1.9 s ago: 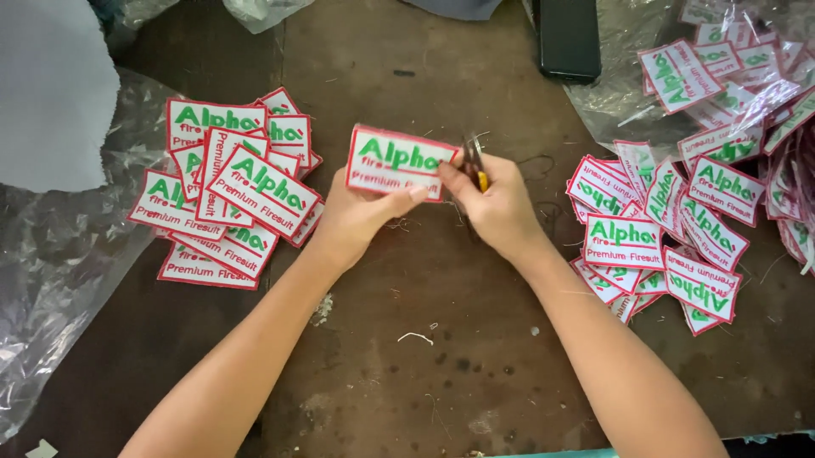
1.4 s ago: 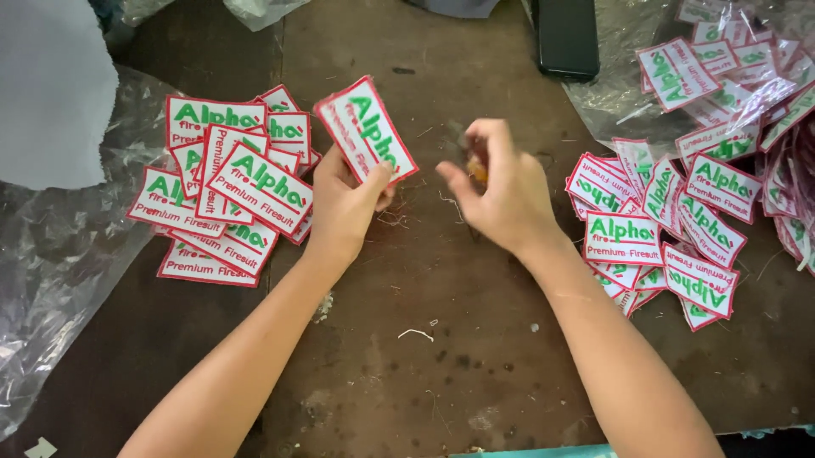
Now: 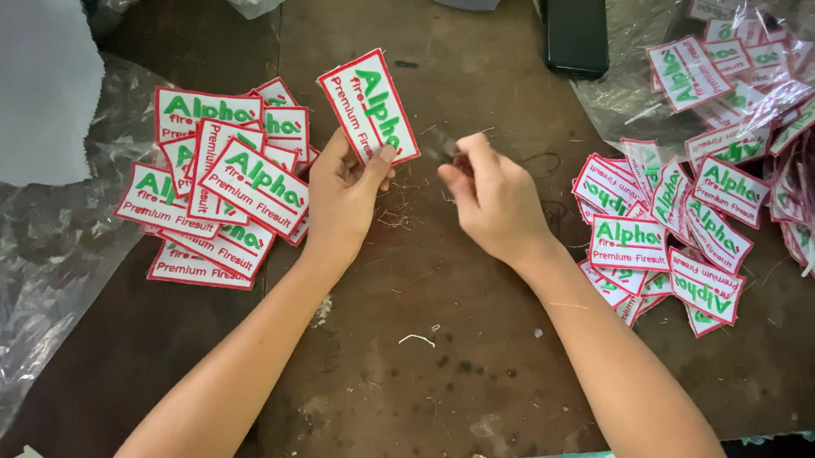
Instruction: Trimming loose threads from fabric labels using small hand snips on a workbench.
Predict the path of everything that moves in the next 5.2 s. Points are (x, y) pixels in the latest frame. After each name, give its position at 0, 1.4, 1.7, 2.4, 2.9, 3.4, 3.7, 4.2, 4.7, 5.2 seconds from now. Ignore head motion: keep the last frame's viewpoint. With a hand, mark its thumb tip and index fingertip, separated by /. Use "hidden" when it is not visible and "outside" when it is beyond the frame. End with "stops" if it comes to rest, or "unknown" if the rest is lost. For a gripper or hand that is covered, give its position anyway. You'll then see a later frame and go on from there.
red-bordered Alpha fabric label: (369, 111) (377, 112) (371, 107) (399, 111) (389, 106) (401, 110) (382, 102) (360, 112) (371, 115) (374, 118)
yellow-handled thread snips: (452, 154) (427, 167) (432, 169) (427, 176) (425, 175) (424, 175) (430, 172) (446, 160) stops
left hand: (388, 146)/(383, 133) (392, 147)/(387, 142) (385, 142)/(383, 135) (391, 149)/(394, 145) (388, 144)/(391, 140) (393, 148)/(396, 142) (370, 131)/(388, 136) (393, 150)/(384, 133) (402, 158)/(397, 141) (402, 160)/(398, 146)
right hand: (444, 167)/(459, 162) (427, 182)/(443, 183) (428, 185)/(446, 177) (420, 191)/(444, 183) (419, 196)/(439, 180) (425, 183)/(442, 179) (427, 185)/(444, 174) (433, 175)/(459, 158) (430, 173)/(457, 159) (434, 174)/(456, 148)

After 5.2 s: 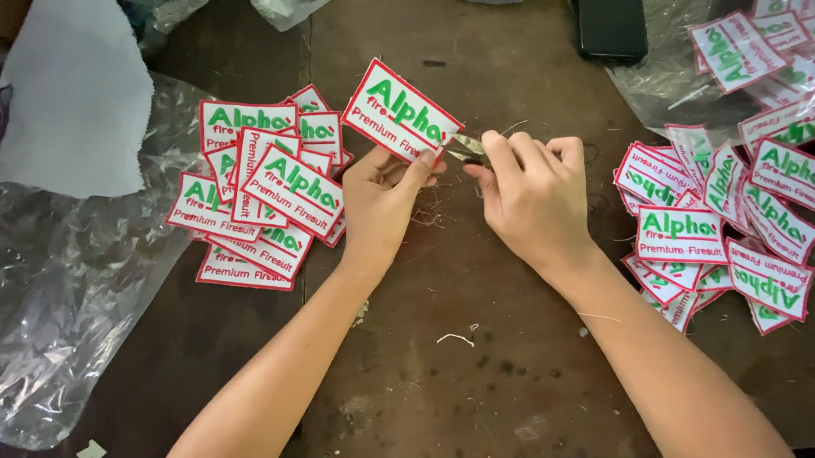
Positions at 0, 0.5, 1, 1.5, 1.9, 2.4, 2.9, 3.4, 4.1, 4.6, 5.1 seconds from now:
red-bordered Alpha fabric label: (402, 114) (403, 117) (399, 117) (392, 112) (386, 110) (393, 110) (393, 112) (386, 110) (396, 113) (400, 121) (403, 118)
yellow-handled thread snips: (472, 150) (464, 150) (475, 143) (457, 163) (458, 162) (450, 169) (447, 174) (460, 157) stops
left hand: (432, 155)/(427, 142) (432, 156)/(427, 143) (422, 155)/(418, 140) (420, 149)/(416, 141) (411, 145)/(408, 134) (415, 147)/(413, 138) (414, 144)/(411, 136) (410, 144)/(407, 137) (419, 153)/(415, 144) (421, 157)/(424, 169) (421, 158)/(424, 166)
right hand: (464, 167)/(487, 140) (458, 169)/(477, 143) (472, 161)/(488, 154) (450, 180)/(471, 161) (451, 179)/(471, 161) (444, 186)/(462, 170) (445, 187)/(462, 170) (462, 170)/(475, 162) (455, 173)/(482, 159) (459, 169)/(474, 164) (456, 175)/(473, 157)

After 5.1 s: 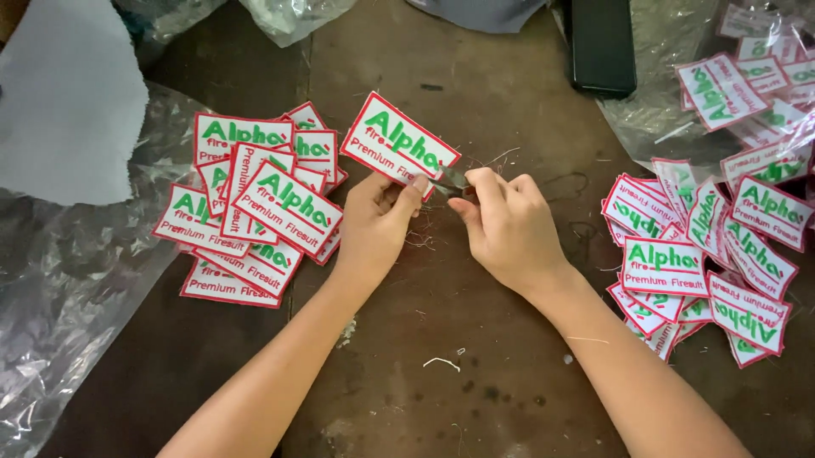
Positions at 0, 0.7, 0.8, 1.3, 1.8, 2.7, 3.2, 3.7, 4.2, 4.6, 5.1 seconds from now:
red-bordered Alpha fabric label: (400, 145) (395, 145) (395, 145) (399, 149) (399, 148) (406, 161) (393, 151) stops
left hand: (417, 185)/(419, 192) (416, 181)/(418, 183) (413, 182)/(415, 183) (420, 189)/(422, 191) (420, 183)/(422, 188) (434, 201)/(433, 200) (420, 186)/(417, 191) stops

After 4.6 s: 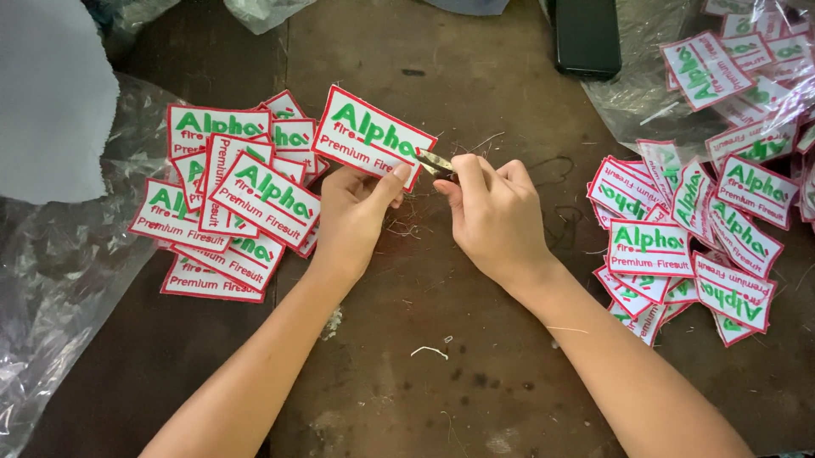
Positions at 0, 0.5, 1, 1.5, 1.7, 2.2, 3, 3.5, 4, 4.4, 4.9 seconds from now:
red-bordered Alpha fabric label: (373, 139) (373, 139) (372, 138) (371, 141) (372, 144) (373, 149) (376, 161) (416, 166) (436, 149) (430, 133) (431, 136)
yellow-handled thread snips: (439, 167) (438, 168) (441, 166) (440, 165) (440, 164) (439, 165) (446, 166) (481, 182) (522, 146) (447, 170) (439, 172)
left hand: (402, 169)/(399, 172) (402, 170)/(399, 171) (400, 168)/(397, 169) (401, 173)/(394, 167) (400, 176)/(390, 169) (406, 170)/(389, 158) (420, 186)/(388, 159) (447, 195)/(436, 189) (395, 157)/(414, 156) (399, 154)/(408, 136) (406, 160)/(411, 136)
right hand: (433, 185)/(455, 177) (433, 184)/(457, 181) (437, 183)/(459, 177) (433, 183)/(458, 179) (434, 183)/(458, 179) (433, 185)/(457, 181) (438, 182)/(460, 182) (447, 170)/(451, 180) (504, 125)/(484, 162) (432, 180)/(445, 165) (432, 194)/(451, 178)

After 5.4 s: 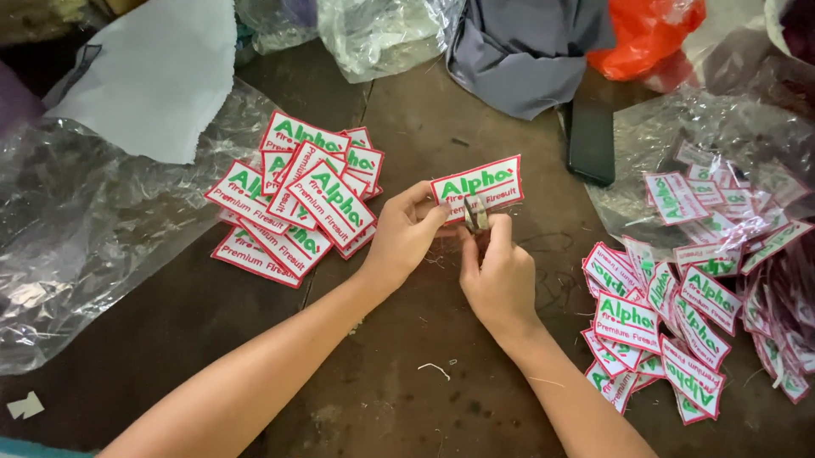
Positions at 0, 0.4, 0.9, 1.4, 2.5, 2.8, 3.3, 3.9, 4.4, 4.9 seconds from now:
red-bordered Alpha fabric label: (478, 190) (473, 188) (479, 192) (479, 193) (456, 196) (471, 205) (469, 200) (456, 207) (377, 192) (377, 192)
yellow-handled thread snips: (476, 219) (474, 220) (481, 218) (478, 226) (546, 225) (513, 233) (520, 233) (527, 217) (504, 210) (484, 215)
left hand: (456, 208)/(462, 189) (451, 210)/(459, 187) (456, 216)/(465, 196) (457, 219)/(466, 196) (424, 206)/(439, 196) (434, 214)/(447, 203) (433, 212)/(446, 205) (437, 213)/(442, 185) (383, 192)/(378, 144) (605, 314)/(622, 291)
right hand: (461, 235)/(479, 231) (462, 233)/(480, 234) (480, 231)/(483, 230) (474, 235)/(479, 232) (528, 209)/(507, 220) (460, 228)/(492, 224) (486, 207)/(491, 211) (522, 198)/(512, 201) (497, 208)/(492, 217) (475, 214)/(480, 218)

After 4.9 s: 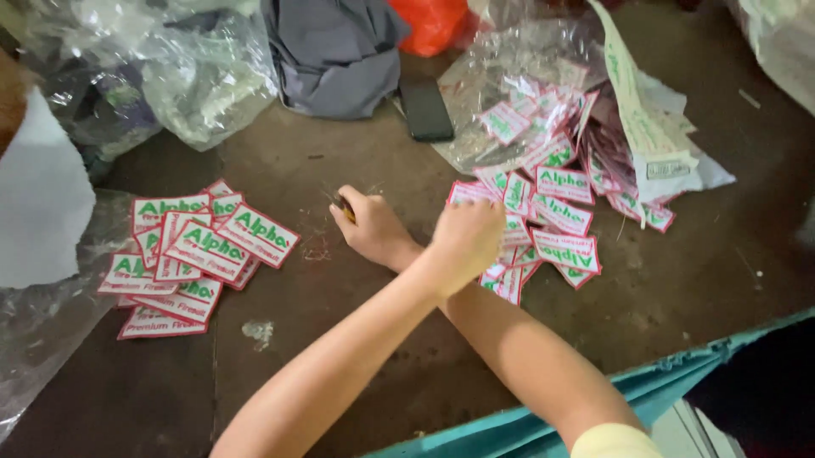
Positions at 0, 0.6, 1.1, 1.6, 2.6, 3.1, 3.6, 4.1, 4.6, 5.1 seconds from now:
yellow-handled thread snips: (344, 206) (347, 205) (395, 186) (383, 208) (331, 221) (336, 221) (339, 213) (334, 224) stops
red-bordered Alpha fabric label: (488, 232) (480, 229) (309, 231) (318, 226) (333, 219) (322, 219) (325, 227) (318, 219) (319, 228) (330, 216)
left hand: (489, 239)/(492, 215) (470, 225)/(466, 212) (303, 224)/(306, 223) (312, 226)/(311, 224) (307, 224)/(313, 214) (301, 222)/(300, 204) (318, 230)/(318, 212) (302, 218)/(306, 207) (312, 224)/(314, 219) (305, 220)/(313, 212)
right hand: (334, 209)/(343, 211) (335, 206)/(344, 209) (379, 176)/(371, 185) (359, 202)/(359, 208) (334, 238)/(336, 208) (338, 238)/(346, 218) (344, 229)/(348, 219) (335, 238)/(343, 230) stops

